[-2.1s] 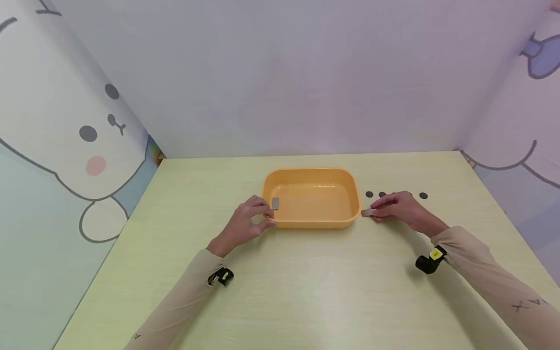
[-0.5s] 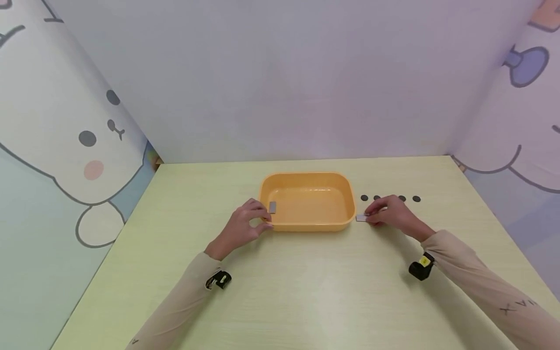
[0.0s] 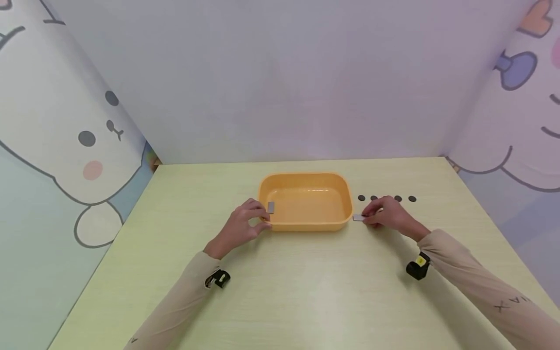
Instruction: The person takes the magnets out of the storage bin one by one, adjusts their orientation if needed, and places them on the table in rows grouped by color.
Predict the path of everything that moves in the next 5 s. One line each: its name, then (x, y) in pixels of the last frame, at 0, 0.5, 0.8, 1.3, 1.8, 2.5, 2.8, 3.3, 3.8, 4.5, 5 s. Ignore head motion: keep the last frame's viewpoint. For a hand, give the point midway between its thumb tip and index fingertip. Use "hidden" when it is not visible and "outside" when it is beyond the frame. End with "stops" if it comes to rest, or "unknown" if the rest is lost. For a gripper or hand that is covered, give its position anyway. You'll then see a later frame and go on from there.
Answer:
right hand: (366, 220) (370, 210) (369, 205) (361, 198) (349, 194) (330, 193) (322, 192) (306, 194) (296, 196) (285, 197) (276, 200)

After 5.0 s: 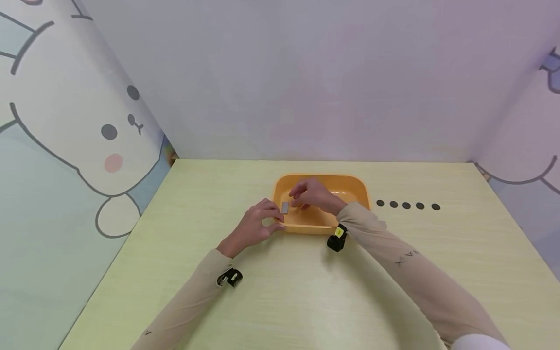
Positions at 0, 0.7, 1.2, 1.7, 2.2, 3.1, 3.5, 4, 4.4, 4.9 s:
silver rectangular magnet: (285, 207) (285, 207) (283, 207) (287, 208) (294, 208) (305, 204) (312, 203) (319, 201) (329, 200) (344, 203)
right hand: (290, 201) (283, 207) (282, 210) (285, 212) (292, 210) (306, 206) (314, 204) (322, 203) (331, 203) (346, 205)

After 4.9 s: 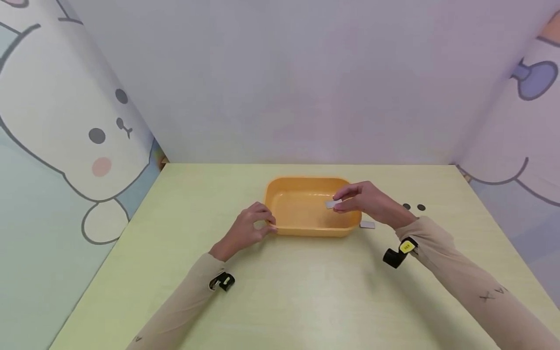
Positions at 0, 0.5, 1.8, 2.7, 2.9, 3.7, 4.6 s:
silver rectangular magnet: (334, 203) (341, 204) (367, 208) (386, 211) (389, 213) (397, 218) (402, 227)
right hand: (337, 206) (345, 207) (372, 210) (393, 212) (396, 214) (404, 219) (409, 227)

